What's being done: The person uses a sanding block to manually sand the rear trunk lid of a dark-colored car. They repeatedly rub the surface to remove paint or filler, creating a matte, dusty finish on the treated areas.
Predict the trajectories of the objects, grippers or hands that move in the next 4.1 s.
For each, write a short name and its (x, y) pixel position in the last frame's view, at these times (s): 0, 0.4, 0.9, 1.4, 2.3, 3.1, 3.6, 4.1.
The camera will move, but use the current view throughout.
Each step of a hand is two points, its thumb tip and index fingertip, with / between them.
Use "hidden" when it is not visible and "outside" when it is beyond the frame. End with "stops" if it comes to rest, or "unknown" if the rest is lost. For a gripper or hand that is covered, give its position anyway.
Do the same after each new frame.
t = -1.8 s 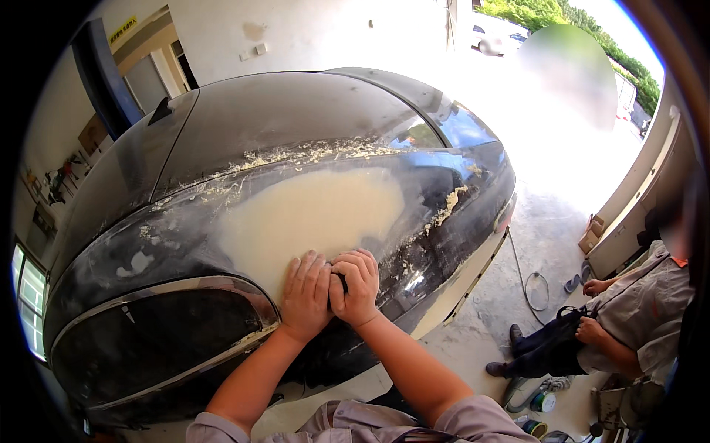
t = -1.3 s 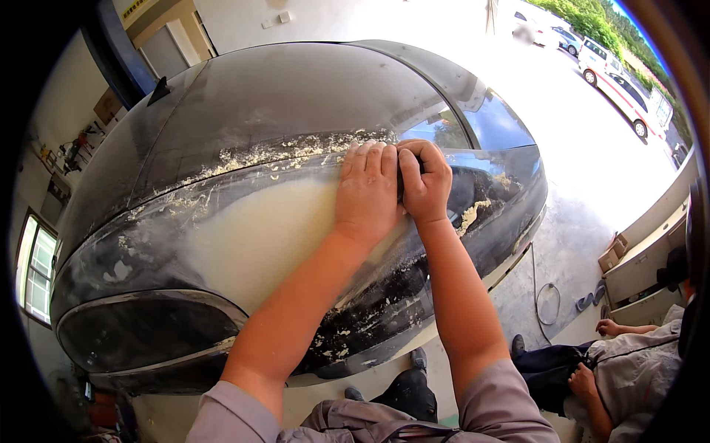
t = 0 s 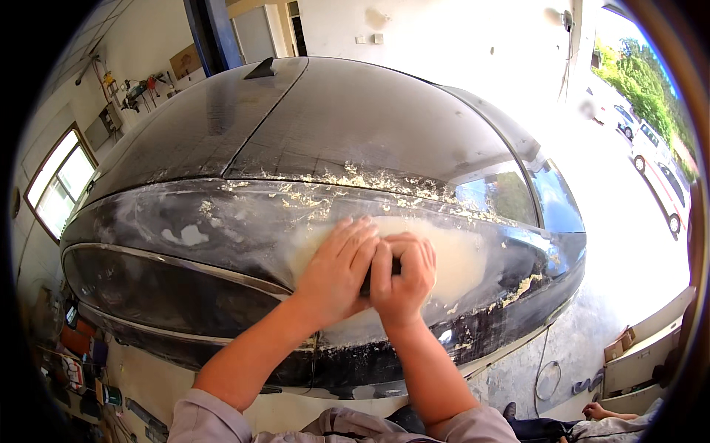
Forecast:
dark sanding block: (379, 272) (402, 242) (410, 221) (392, 325) (502, 396) (490, 385) (478, 392) (553, 326)
left hand: (373, 276)/(379, 228) (387, 256)/(397, 212) (396, 241)/(404, 195) (383, 329)/(386, 302) (463, 290)/(479, 242) (387, 305)/(408, 254) (324, 234)/(287, 180) (497, 262)/(489, 219)
right hand: (383, 233)/(388, 243) (403, 215)/(406, 224) (411, 201)/(412, 203) (385, 323)/(394, 312) (496, 406)/(513, 396) (501, 392)/(503, 380) (486, 400)/(491, 386) (576, 327)/(554, 311)

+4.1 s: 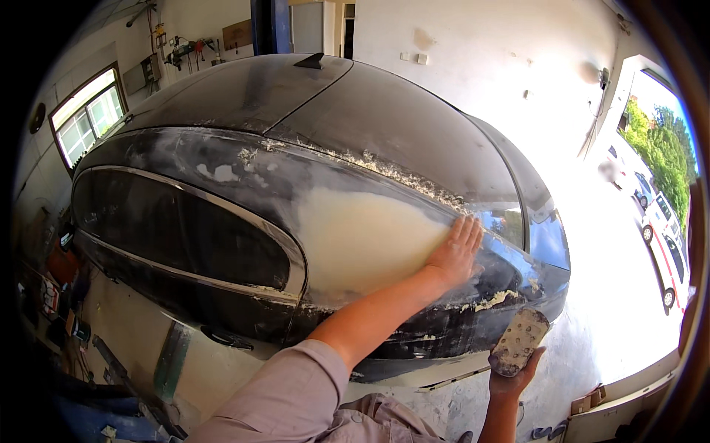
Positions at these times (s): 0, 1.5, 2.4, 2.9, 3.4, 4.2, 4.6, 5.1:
dark sanding block: (518, 341) (373, 179) (375, 187) (374, 180) (384, 165) (399, 240) (399, 254) (401, 255)
left hand: (476, 272)/(476, 232) (251, 141)/(246, 129) (250, 139)/(245, 125) (250, 137)/(245, 125) (252, 139)/(247, 126) (245, 142)/(241, 129) (240, 145)/(236, 131) (238, 146)/(235, 133)
right hand: (541, 346)/(521, 327) (365, 208)/(372, 176) (367, 209)/(374, 179) (366, 200)/(377, 171) (373, 190)/(386, 162) (383, 252)/(395, 227) (382, 263)/(395, 236) (386, 266)/(398, 239)

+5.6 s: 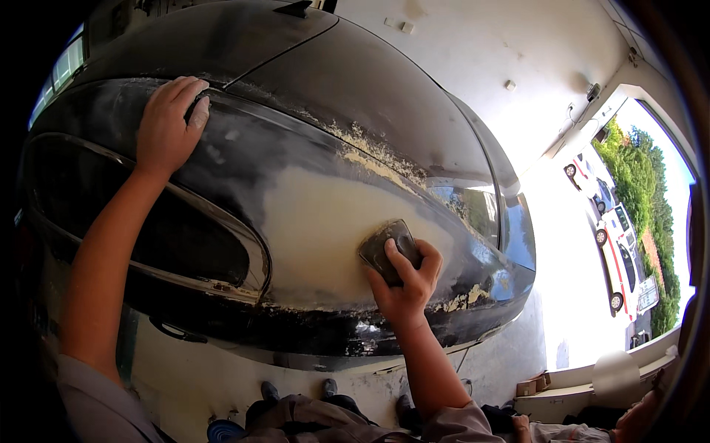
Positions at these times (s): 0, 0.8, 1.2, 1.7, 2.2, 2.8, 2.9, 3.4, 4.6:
dark sanding block: (389, 251) (368, 187) (376, 138) (370, 142) (354, 141) (368, 233) (371, 255) (374, 245) (376, 140)
left hand: (203, 100)/(200, 82) (210, 96)/(204, 79) (215, 95)/(213, 76) (211, 94)/(209, 75) (213, 95)/(211, 76) (209, 96)/(204, 77) (210, 98)/(205, 78) (206, 98)/(202, 78) (215, 97)/(210, 81)
right hand: (368, 262)/(386, 235) (361, 217)/(367, 182) (364, 174)/(375, 138) (357, 179)/(368, 144) (342, 178)/(350, 140) (350, 249)/(361, 221) (350, 264)/(361, 238) (352, 259)/(367, 231) (357, 168)/(375, 134)

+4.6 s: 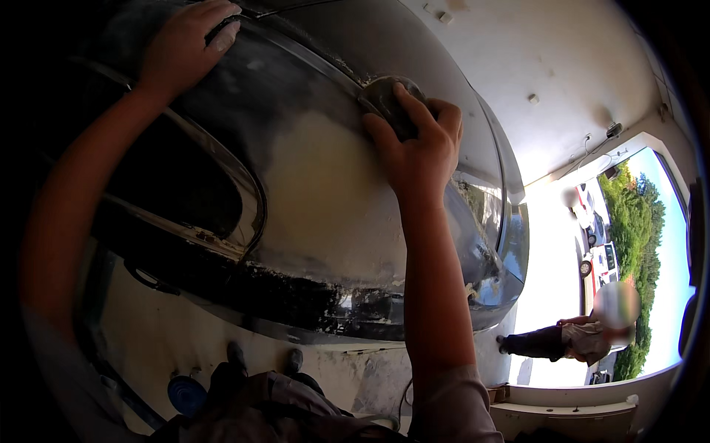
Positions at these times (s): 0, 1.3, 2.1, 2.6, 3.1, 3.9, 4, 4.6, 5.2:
dark sanding block: (395, 106) (354, 93) (339, 216) (356, 199) (373, 185) (389, 228) (398, 209) (435, 145) (415, 203)
left hand: (229, 30)/(228, 13) (235, 27)/(230, 14) (225, 33)/(221, 17) (218, 32)/(219, 12) (215, 30)/(217, 9) (205, 32)/(208, 14) (209, 31)/(212, 13) (215, 25)/(218, 9) (205, 28)/(209, 11)
right hand: (369, 132)/(396, 101) (326, 124)/(349, 87) (318, 223)/(336, 190) (333, 206)/(356, 172) (347, 207)/(370, 175) (364, 247)/(388, 219) (373, 227)/(399, 197) (412, 163)/(438, 143) (391, 214)/(419, 189)

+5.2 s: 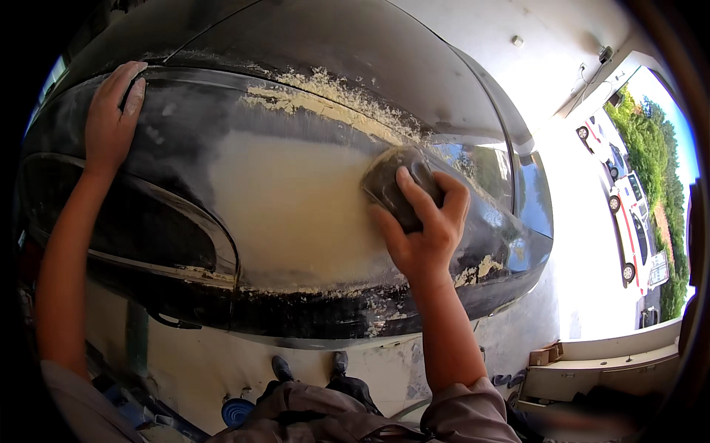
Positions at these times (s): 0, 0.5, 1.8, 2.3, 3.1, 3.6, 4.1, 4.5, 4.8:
dark sanding block: (402, 187) (382, 222) (272, 109) (263, 130) (363, 265) (462, 322) (489, 352) (490, 361) (472, 347)
left hand: (142, 82)/(142, 65) (145, 84)/(143, 65) (155, 81)/(148, 65) (156, 82)/(149, 65) (164, 86)/(153, 62) (426, 217)/(420, 150) (499, 275)/(512, 237) (395, 302)/(439, 262) (302, 314)/(335, 275)
right hand: (380, 205)/(401, 171) (366, 231)/(381, 198) (266, 151)/(264, 104) (264, 167)/(252, 122) (355, 290)/(353, 273) (439, 339)/(464, 321) (474, 365)/(495, 348) (478, 368)/(498, 352) (457, 360)/(481, 340)

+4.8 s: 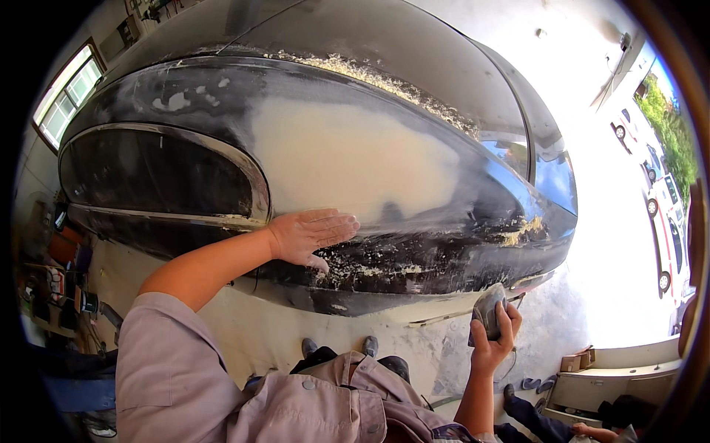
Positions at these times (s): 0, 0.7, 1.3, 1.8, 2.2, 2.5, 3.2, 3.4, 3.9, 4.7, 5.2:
dark sanding block: (488, 312) (460, 315) (459, 202) (346, 199) (443, 192) (330, 207) (337, 202) (415, 202) (405, 206) (317, 195) (320, 196)
left hand: (324, 268)/(355, 230) (253, 265)/(244, 233) (218, 204)/(200, 199) (215, 206)/(198, 203) (213, 207)/(195, 204) (213, 207)/(195, 203) (217, 213)/(200, 210) (220, 210)/(202, 207) (222, 209)/(205, 206) stops
right hand: (472, 325)/(497, 305) (444, 329)/(465, 306) (461, 227)/(453, 207) (379, 217)/(350, 211) (448, 211)/(432, 203) (357, 225)/(331, 220) (352, 220)/(331, 212) (403, 217)/(390, 204) (399, 224)/(386, 212) (325, 214)/(302, 200) (325, 214)/(308, 200)

